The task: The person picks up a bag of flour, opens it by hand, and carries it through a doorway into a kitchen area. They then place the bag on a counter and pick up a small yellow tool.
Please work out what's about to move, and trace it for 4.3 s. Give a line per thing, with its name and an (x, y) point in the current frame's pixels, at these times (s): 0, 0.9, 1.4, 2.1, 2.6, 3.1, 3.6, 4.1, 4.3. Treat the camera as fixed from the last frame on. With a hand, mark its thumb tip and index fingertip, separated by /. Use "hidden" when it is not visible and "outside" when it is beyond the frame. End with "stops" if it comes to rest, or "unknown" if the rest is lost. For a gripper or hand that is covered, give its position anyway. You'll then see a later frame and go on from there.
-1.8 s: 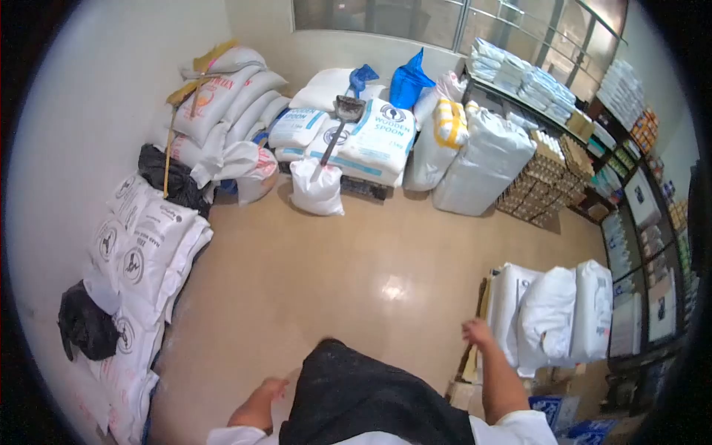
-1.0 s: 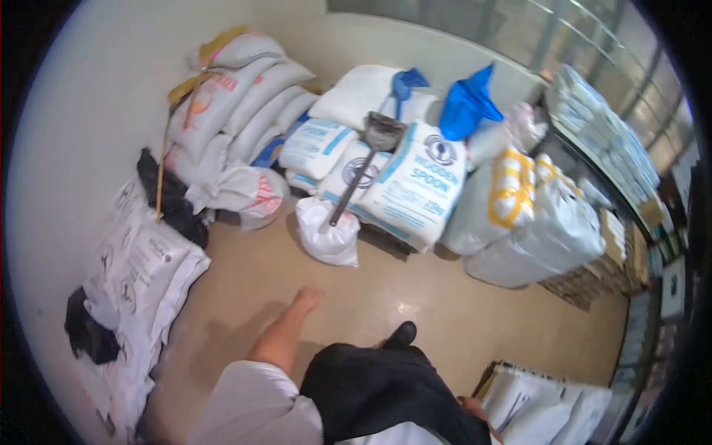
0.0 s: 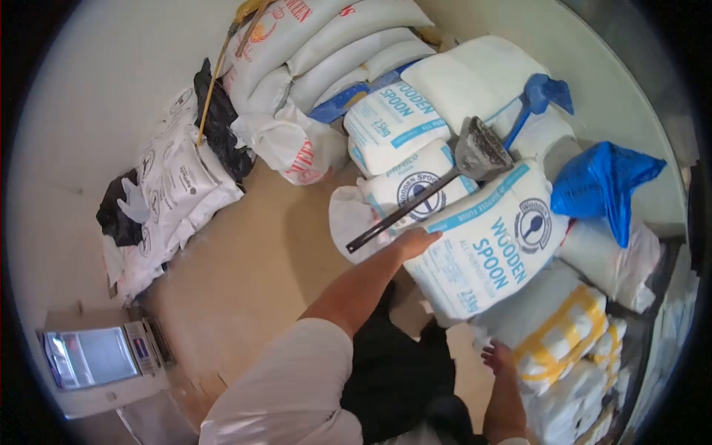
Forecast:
left hand: (441, 235)/(427, 238) (449, 214)/(430, 218) (441, 239)/(426, 241) (435, 233)/(420, 238) (429, 243)/(417, 239) (339, 286)/(335, 284) (388, 236)/(371, 218) (389, 247)/(377, 242) (400, 250)/(387, 243)
right hand: (495, 338)/(490, 341) (535, 275)/(523, 269) (532, 280)/(525, 271) (532, 282)/(524, 273) (530, 285)/(521, 279) (472, 353)/(469, 361) (471, 345)/(468, 350) (473, 375)/(468, 381) (477, 352)/(471, 356)

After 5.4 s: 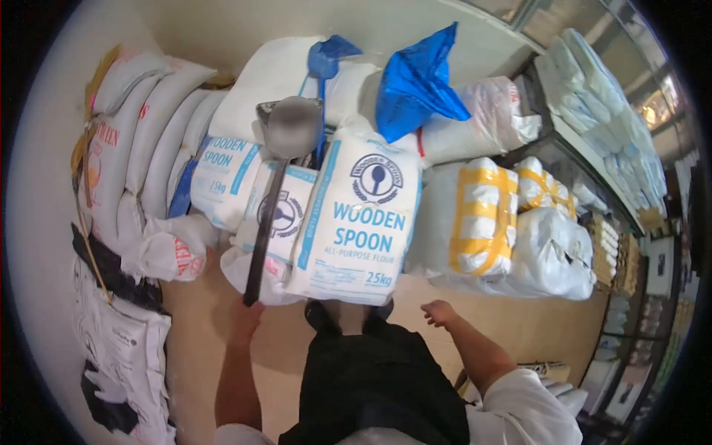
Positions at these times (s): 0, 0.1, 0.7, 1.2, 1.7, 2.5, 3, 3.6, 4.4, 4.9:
dark long-handled dustpan: (281, 165) (286, 161) (415, 274) (450, 370) (445, 334) (455, 302) (465, 301) (468, 307) (469, 309) (458, 306)
left hand: (260, 303)/(255, 301) (247, 311)/(242, 309) (169, 324)/(171, 304) (404, 367)/(408, 347) (315, 324)/(300, 308) (329, 328)/(313, 321) (317, 336)/(301, 334) (320, 339)/(309, 343) (298, 355)/(291, 360) (226, 377)/(227, 377)
right hand: (421, 305)/(423, 310) (426, 298)/(427, 302) (378, 377)/(394, 347) (424, 366)/(428, 350) (456, 332)/(463, 326) (491, 301)/(494, 304) (500, 300)/(505, 299) (506, 305)/(519, 312) (520, 300)/(532, 305) (444, 343)/(451, 337)

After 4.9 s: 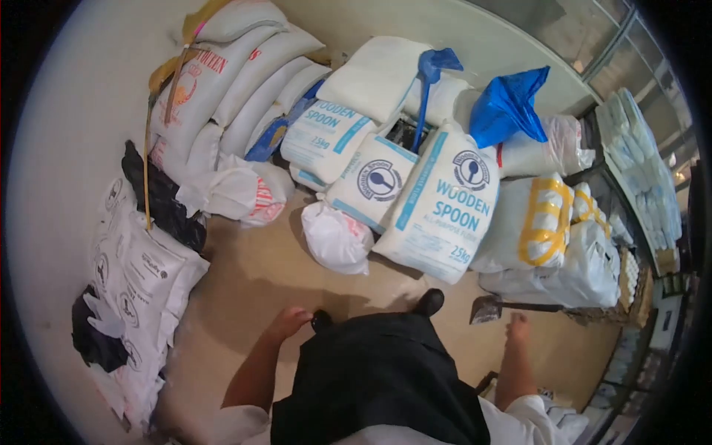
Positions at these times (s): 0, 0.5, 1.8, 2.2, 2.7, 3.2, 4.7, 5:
white Pilmico flour sack with plain back: (375, 78) (375, 78) (375, 78) (369, 85) (370, 90) (357, 92) (348, 144) (349, 143)
left hand: (310, 314)/(306, 316) (251, 291)/(252, 297) (306, 91)/(300, 94) (326, 83)/(326, 89) (330, 78)/(330, 88) (309, 106)/(309, 111) (292, 196)/(292, 206) (291, 194)/(290, 203)
right hand: (512, 313)/(515, 312) (427, 306)/(428, 310) (386, 175)/(387, 177) (385, 105)/(391, 117) (388, 106)/(391, 119) (380, 126)/(386, 141) (374, 205)/(380, 219) (366, 205)/(372, 218)

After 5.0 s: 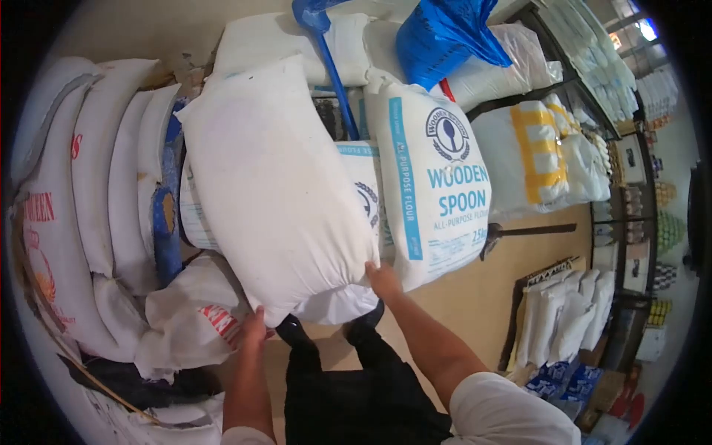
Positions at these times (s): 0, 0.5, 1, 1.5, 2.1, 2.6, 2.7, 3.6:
white Pilmico flour sack with plain back: (280, 189) (278, 189) (268, 195) (265, 175) (265, 166) (267, 157) (273, 153) (258, 156)
left hand: (258, 304)/(262, 310) (257, 327)/(265, 334) (269, 335)/(247, 321) (319, 228)/(321, 194) (308, 145)/(301, 121) (318, 155)/(320, 129) (306, 108)/(302, 88) (175, 160)/(174, 153)
right hand: (366, 263)/(377, 267) (381, 285)/(381, 281) (376, 317)/(382, 312) (370, 224)/(356, 236) (366, 222)/(359, 236) stops

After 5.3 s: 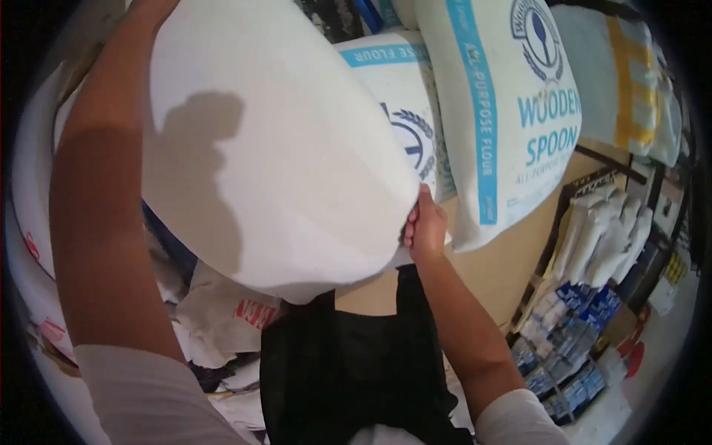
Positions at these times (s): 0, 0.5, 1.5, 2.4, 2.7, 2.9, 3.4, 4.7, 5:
white Pilmico flour sack with plain back: hidden (287, 184) (255, 179) (251, 170) (276, 202) (305, 233) (329, 216) (324, 296) (376, 390)

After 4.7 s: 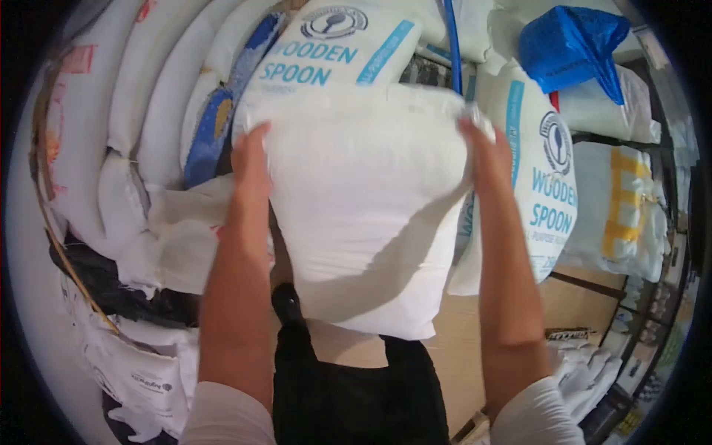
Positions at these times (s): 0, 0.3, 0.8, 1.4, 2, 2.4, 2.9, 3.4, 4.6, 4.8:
white Pilmico flour sack with plain back: (362, 206) (351, 342) (388, 433) outside (371, 414) (368, 418) (373, 405) (371, 404) (374, 408) (374, 410)
left hand: (266, 124)/(266, 123) (234, 296)/(240, 281) (311, 440)/(314, 430) outside/(310, 444) (315, 419)/(318, 414) (306, 418)/(310, 412) (316, 413)/(318, 407) (319, 415)/(321, 414) (348, 437)/(335, 435) (352, 438)/(337, 432)
right hand: (464, 123)/(471, 122) (475, 356)/(477, 340) (447, 440)/(447, 435) outside (420, 434)/(423, 428) (441, 426)/(449, 421) (441, 392)/(461, 381) (436, 385)/(445, 375) (430, 402)/(439, 391) (421, 415)/(424, 407)

